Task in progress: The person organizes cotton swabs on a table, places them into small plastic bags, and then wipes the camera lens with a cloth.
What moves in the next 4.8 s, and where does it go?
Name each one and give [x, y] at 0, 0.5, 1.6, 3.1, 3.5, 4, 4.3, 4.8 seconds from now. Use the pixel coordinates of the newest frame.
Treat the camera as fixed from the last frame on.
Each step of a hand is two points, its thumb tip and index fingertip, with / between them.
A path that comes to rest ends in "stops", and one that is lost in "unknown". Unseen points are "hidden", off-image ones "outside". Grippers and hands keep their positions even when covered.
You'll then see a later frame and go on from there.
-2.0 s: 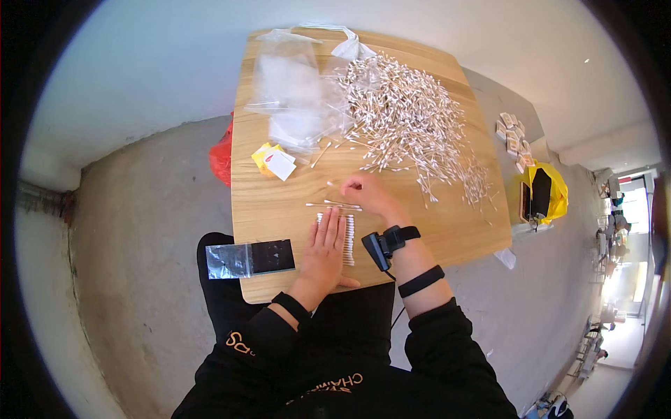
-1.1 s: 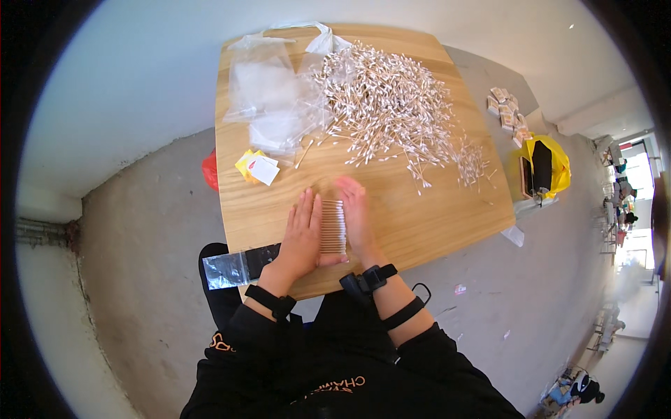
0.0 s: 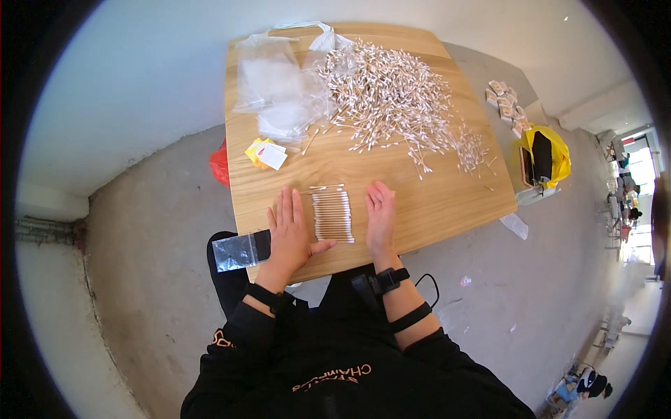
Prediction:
row of cotton swabs: [333, 229] [332, 230] [333, 227] [331, 223] [331, 224] [334, 227] [330, 226] [290, 237]
left hand: [332, 245]/[292, 192] [335, 232]/[305, 180] [345, 245]/[314, 202] [342, 258]/[319, 204] [345, 261]/[321, 206] [348, 263]/[324, 210] [338, 255]/[315, 207] [297, 258]/[273, 225]
right hand: [393, 191]/[377, 182] [356, 171]/[353, 161] [368, 190]/[351, 178] [362, 197]/[361, 186] [342, 200]/[344, 197] [350, 197]/[354, 195] [344, 205]/[338, 193] [299, 211]/[292, 203]

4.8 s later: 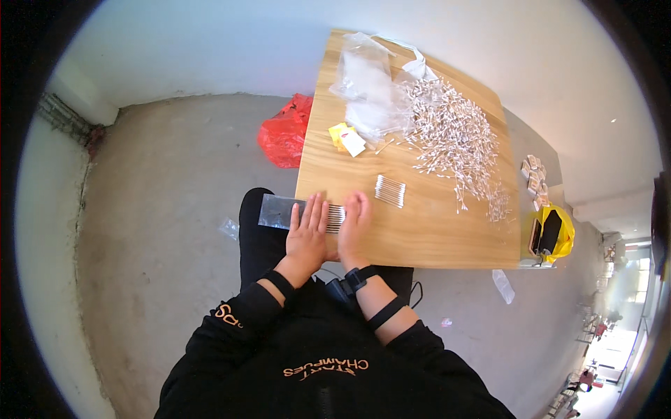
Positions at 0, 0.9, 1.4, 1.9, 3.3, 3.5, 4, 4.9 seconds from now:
small clear plastic bag: [278, 212] [283, 207] [282, 206] hidden [295, 211] [279, 213] [283, 213] [285, 214]
row of cotton swabs: [334, 219] [319, 217] [317, 217] [321, 219] [309, 216] [305, 215] stops
left hand: [330, 241]/[322, 203] [301, 226]/[291, 217] [300, 218]/[292, 216] [310, 230]/[311, 197] [297, 208]/[287, 201] [266, 198]/[260, 202] [280, 200]/[282, 205] [274, 198]/[279, 207]
right hand: [355, 199]/[348, 190] [336, 196]/[335, 179] [334, 195]/[333, 178] [330, 196]/[331, 181] [325, 195]/[325, 179] [320, 194]/[321, 179] [336, 195]/[339, 182] [354, 149]/[377, 150]

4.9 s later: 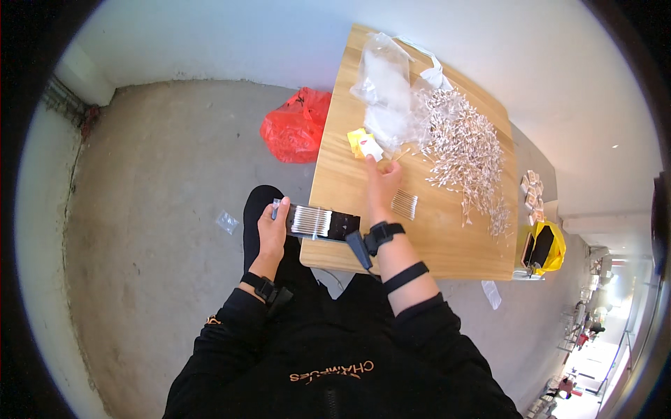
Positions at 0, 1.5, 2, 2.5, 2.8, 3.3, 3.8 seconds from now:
yellow label card: hidden [354, 211] [333, 220] [324, 222] [316, 219] stops
white square card: [371, 149] [354, 167] stops
right hand: [373, 157]/[394, 159] [360, 209]/[363, 197] [340, 219]/[344, 210] [329, 222]/[336, 215] [321, 215]/[334, 205] [329, 206]/[338, 189] [413, 204]/[416, 200]

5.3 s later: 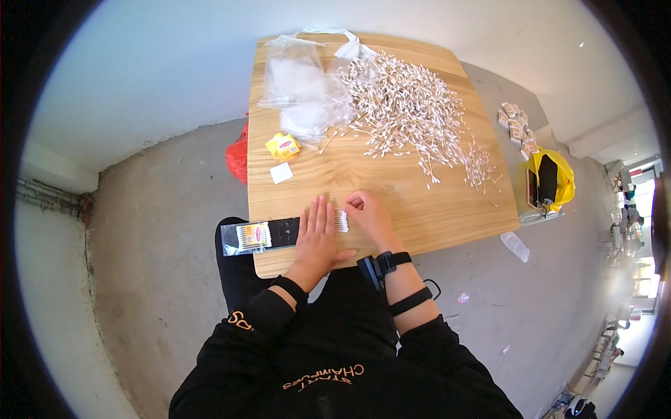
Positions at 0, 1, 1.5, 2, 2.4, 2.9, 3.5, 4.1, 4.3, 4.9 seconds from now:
small clear plastic bag: [244, 239] [244, 239] [244, 239] [244, 239] [253, 237] [258, 237] [255, 237] [252, 236] [247, 240] [245, 238]
row of cotton swabs: [338, 221] [338, 220] [300, 229] [288, 233] [283, 232] [282, 233] [268, 235] [259, 234] stops
right hand: [342, 211]/[347, 200] [362, 197]/[357, 187] [324, 201]/[320, 192] [298, 206]/[297, 187] [301, 203]/[296, 188] [300, 204]/[296, 188] [282, 208]/[280, 191] [275, 219]/[281, 203] [263, 221]/[273, 205] [370, 146]/[393, 131]

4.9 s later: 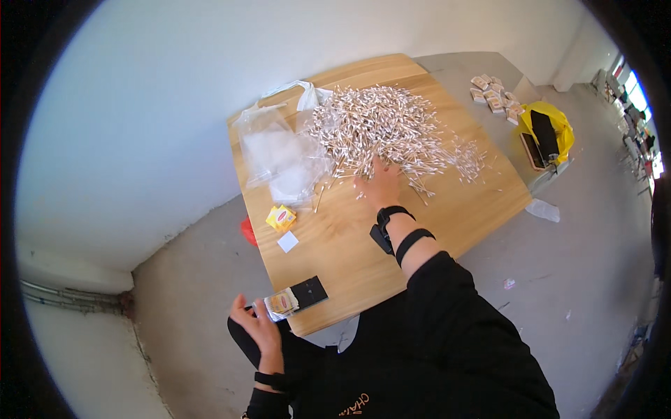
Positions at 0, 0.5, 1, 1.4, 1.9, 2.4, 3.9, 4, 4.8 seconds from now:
loose bunch of cotton swabs: [375, 170] [366, 215] [361, 209] [372, 216] [359, 230] [361, 239] [368, 243] [368, 242] [373, 235]
left hand: [259, 302]/[243, 296] [354, 236]/[335, 210] [371, 236]/[339, 208] [372, 233]/[355, 205] [375, 267]/[358, 239] [348, 259]/[338, 247] [395, 281]/[372, 245] [396, 282]/[374, 245] [401, 272]/[376, 234]
right hand: [362, 183]/[378, 160] [369, 230]/[370, 207] [366, 212]/[366, 192] [385, 220]/[384, 208] [387, 204]/[389, 194] [372, 238]/[375, 232] [368, 224]/[368, 219] [368, 222]/[368, 218] [397, 233]/[396, 229]

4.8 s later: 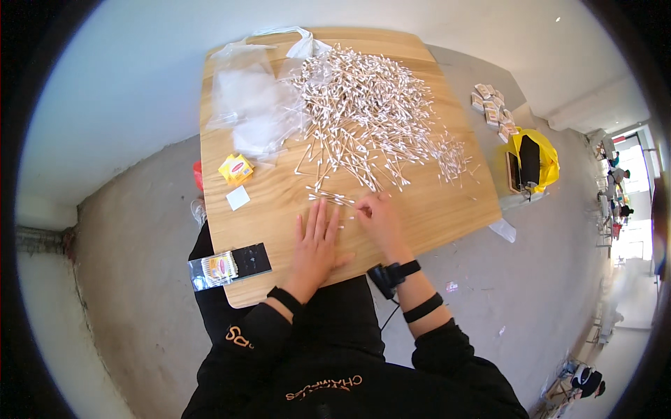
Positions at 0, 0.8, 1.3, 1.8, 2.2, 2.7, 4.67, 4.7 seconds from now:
loose bunch of cotton swabs: [331, 209] [320, 226] [333, 224] [327, 241] [331, 238] hidden [338, 232] [338, 232]
left hand: [353, 256]/[335, 210] [350, 256]/[330, 212] [348, 250]/[326, 206] [347, 266]/[326, 222] [347, 269]/[327, 224] unknown
right hand: [357, 213]/[357, 209] [328, 190]/[329, 188] [363, 223]/[364, 216] [335, 219]/[332, 218] [332, 201]/[331, 193] [366, 208]/[373, 195] [347, 203]/[346, 195] [352, 200]/[351, 190]

